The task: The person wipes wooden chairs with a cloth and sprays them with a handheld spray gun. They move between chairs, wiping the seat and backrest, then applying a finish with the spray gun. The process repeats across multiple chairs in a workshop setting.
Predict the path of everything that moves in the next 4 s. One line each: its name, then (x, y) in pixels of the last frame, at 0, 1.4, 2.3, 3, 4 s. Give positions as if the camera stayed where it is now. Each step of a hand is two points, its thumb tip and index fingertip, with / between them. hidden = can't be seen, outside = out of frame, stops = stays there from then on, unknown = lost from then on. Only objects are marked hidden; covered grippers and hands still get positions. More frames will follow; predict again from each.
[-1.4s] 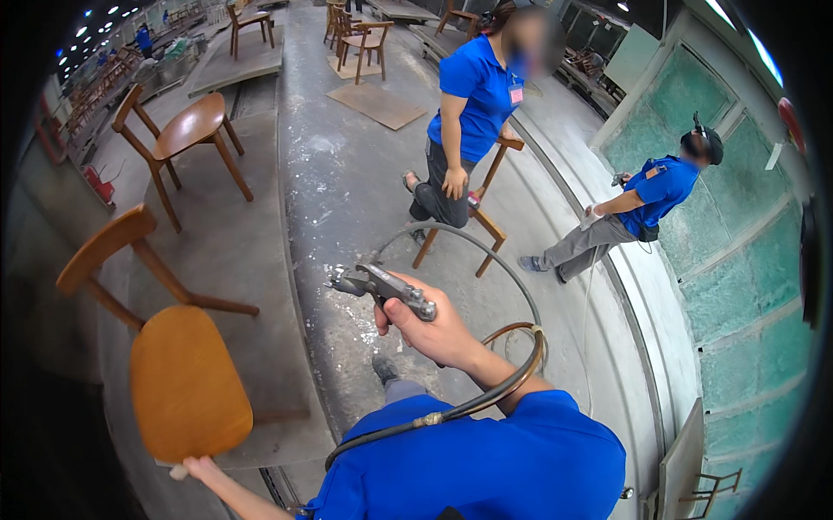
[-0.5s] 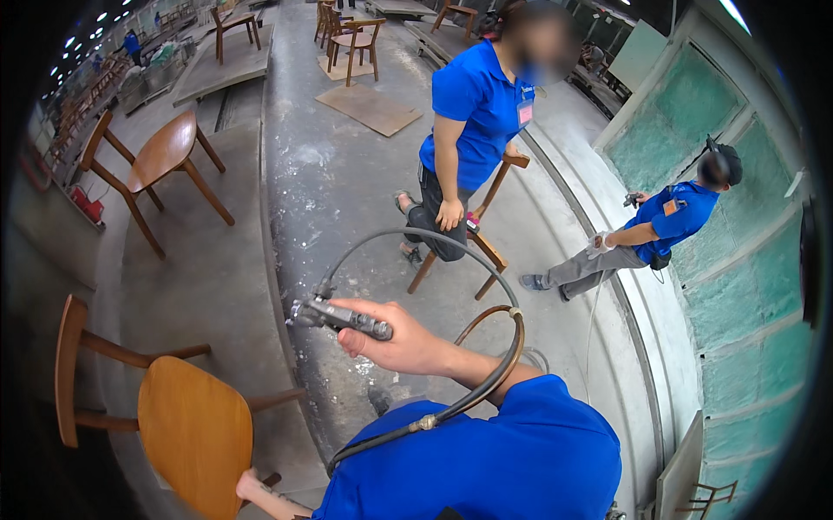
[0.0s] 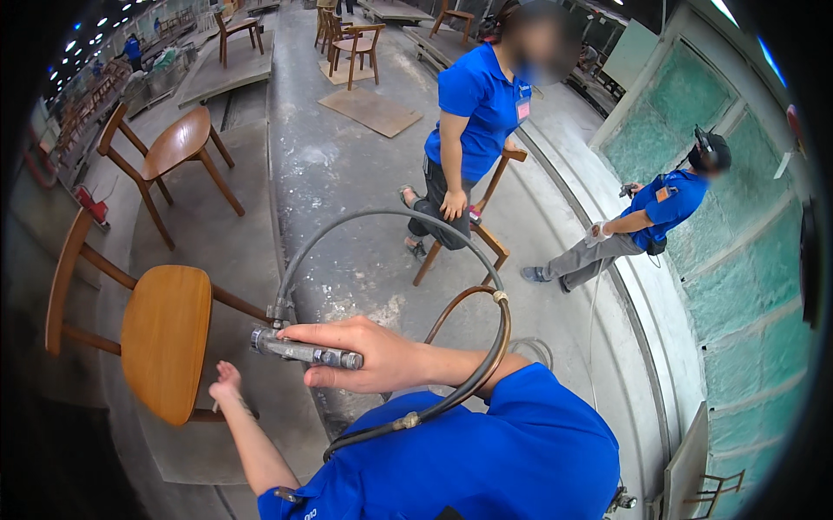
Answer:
metal spray gun with hose: (299, 348) (147, 413) (147, 404) (144, 393) (285, 492)
folded beige sanding sheet: hidden (278, 491) (273, 486) (275, 493) outside
left hand: (213, 385)/(217, 372) (278, 490)/(287, 484) (272, 480)/(282, 474) (276, 488)/(285, 482) outside/(315, 516)
right hand: (309, 385)/(287, 334) (171, 458)/(147, 395) (174, 424)/(126, 390) (166, 419)/(122, 375) (294, 509)/(272, 481)

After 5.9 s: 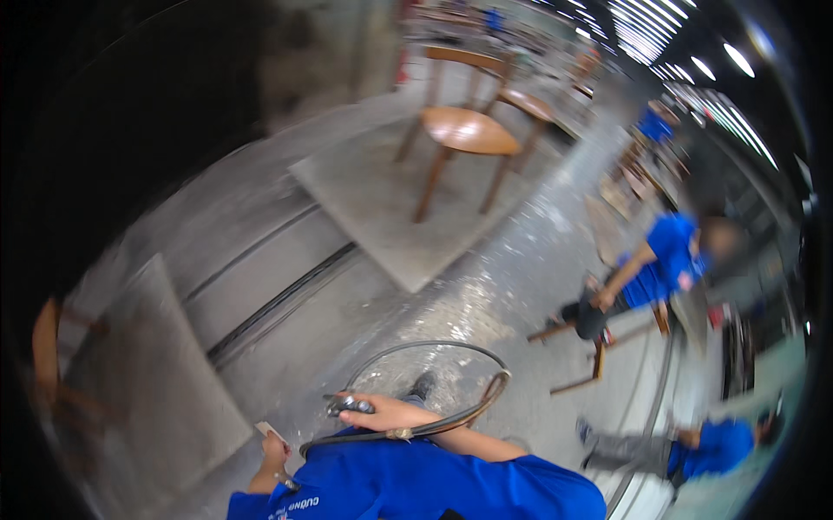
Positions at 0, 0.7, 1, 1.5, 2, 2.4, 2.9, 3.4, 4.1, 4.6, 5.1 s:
metal spray gun with hose: (349, 406) (282, 486) outside outside (123, 471) (133, 484) outside outside outside hidden hidden
folded beige sanding sheet: (268, 430) (310, 514) outside outside outside hidden hidden hidden hidden hidden hidden
wooden chair with curved backrest: (49, 354) (49, 354) (49, 354) (49, 354) (49, 354) (49, 354) (53, 348) (49, 386) (58, 424) (65, 433) (65, 425)
left hand: (268, 427)/(280, 436) (312, 514)/(323, 509) outside outside outside unknown
right hand: (344, 417)/(335, 396) (282, 484)/(294, 489) outside (168, 519)/outside (120, 472)/(136, 480) (131, 488)/(141, 494) outside outside unknown

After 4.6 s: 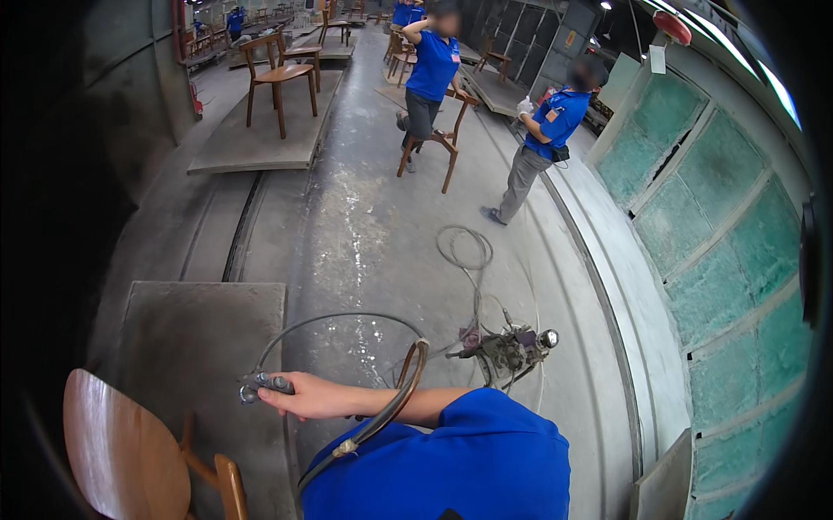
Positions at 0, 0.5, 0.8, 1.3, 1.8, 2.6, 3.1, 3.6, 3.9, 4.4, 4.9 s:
metal spray gun with hose: (265, 386) (263, 391) (272, 378) (277, 318) (309, 308) (164, 495) (225, 446) (327, 368) (353, 363) (351, 350) (364, 332)
wooden chair with curved backrest: (130, 455) (125, 439) (122, 437) (120, 436) (112, 427) (123, 415) (129, 425) (110, 400) (102, 390) (100, 373) (120, 340)
left hand: (169, 489)/(164, 476) (171, 492)/(167, 477) (167, 506)/(163, 491) outside outside outside outside outside (106, 501)/(106, 497) (111, 401)/(99, 388) (46, 394)/(45, 389)
right hand: (259, 392)/(263, 400) (257, 399)/(266, 407) (268, 388)/(267, 390) (284, 344)/(299, 282) (295, 262)/(277, 261) outside/(186, 481) (251, 484)/(255, 446) (334, 378)/(341, 397) (348, 371)/(347, 384) (344, 355)/(343, 369) (355, 335)/(352, 349)

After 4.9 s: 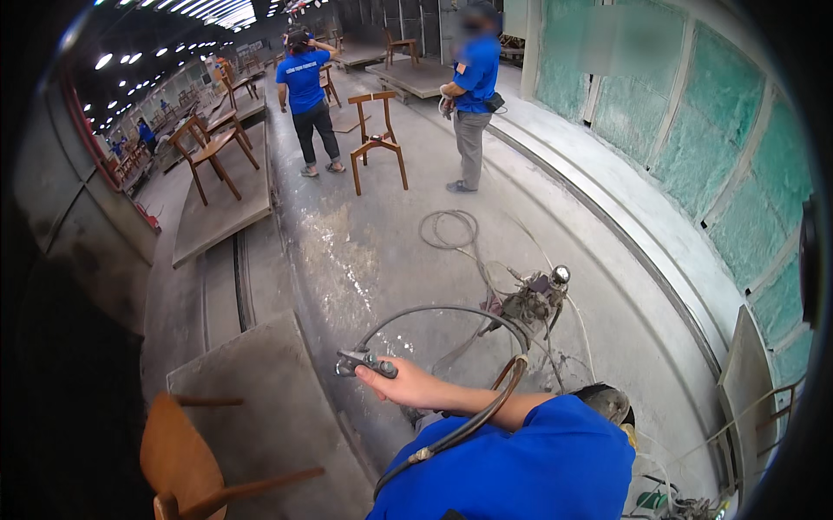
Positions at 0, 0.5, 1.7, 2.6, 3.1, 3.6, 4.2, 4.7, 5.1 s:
metal spray gun with hose: (364, 364) (384, 342) (379, 230) (373, 135) (396, 121) (400, 124) (398, 121) (394, 128) (393, 131)
folded beige sanding sheet: hidden (123, 495) hidden (308, 208) (356, 193) (355, 174) (359, 185) (370, 202) (373, 209)
wooden chair with curved backrest: (180, 461) (196, 432) (187, 359) stops
left hand: outside (138, 496)/(133, 483) (162, 378)/(167, 386) (313, 207)/(319, 212) (362, 189)/(364, 198) (360, 172)/(364, 179) (357, 184)/(365, 187) (366, 197)/(374, 201) (359, 202)/(366, 207)
right hand: (355, 372)/(364, 383) (383, 342)/(388, 363) (376, 225)/(387, 249) (373, 133)/(379, 142) (397, 116)/(399, 127) (404, 120)/(405, 130) (402, 118)/(402, 127) (396, 125)/(399, 134) (394, 128)/(398, 137)

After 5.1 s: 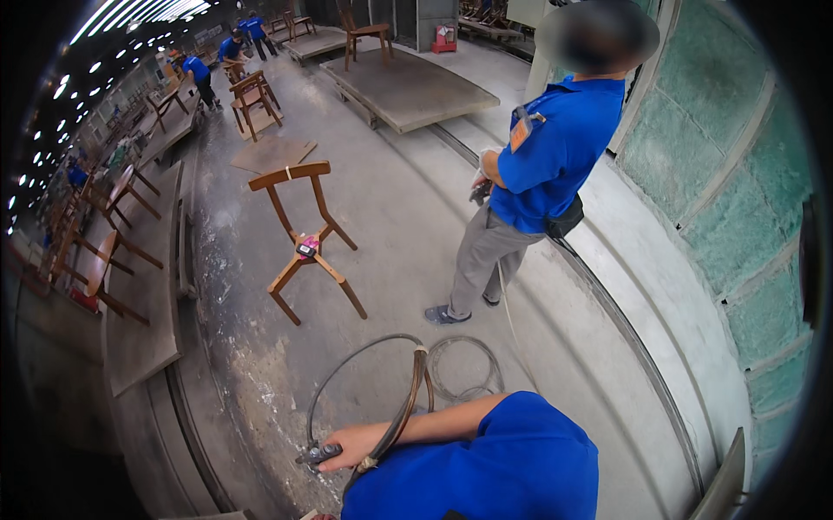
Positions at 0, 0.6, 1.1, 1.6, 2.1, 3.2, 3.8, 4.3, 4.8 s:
metal spray gun with hose: (320, 454) (298, 492) outside hidden hidden hidden hidden hidden hidden
left hand: (297, 495)/(309, 496) outside outside outside unknown
right hand: (322, 470)/(336, 467) (295, 494)/(317, 492) outside unknown

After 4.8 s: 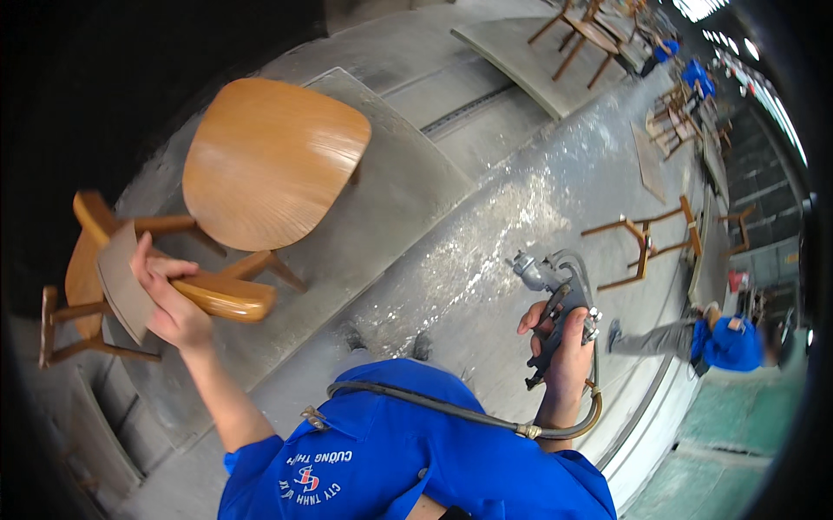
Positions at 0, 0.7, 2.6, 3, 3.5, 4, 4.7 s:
metal spray gun with hose: (560, 302) (595, 300) (613, 340) (556, 316) (532, 305) (530, 301) (577, 334)
folded beige sanding sheet: (124, 279) (250, 48) (306, 335) (221, 278) (204, 134) (219, 118) (231, 281)
wooden chair with curved backrest: (271, 166) (293, 119) (296, 117) (296, 117) (304, 104) (315, 101) (305, 172)
left hand: (154, 264)/(153, 225) (251, 72)/(242, 68) (309, 336)/(321, 344) (234, 273)/(240, 267) (220, 136)/(225, 134) (225, 121)/(235, 118) (243, 266)/(249, 258)
right hand: (586, 310)/(546, 313) (616, 310)/(581, 301) (632, 357)/(603, 335) (569, 321)/(549, 325) (539, 306)/(518, 313) (534, 299)/(513, 318) (587, 338)/(563, 340)

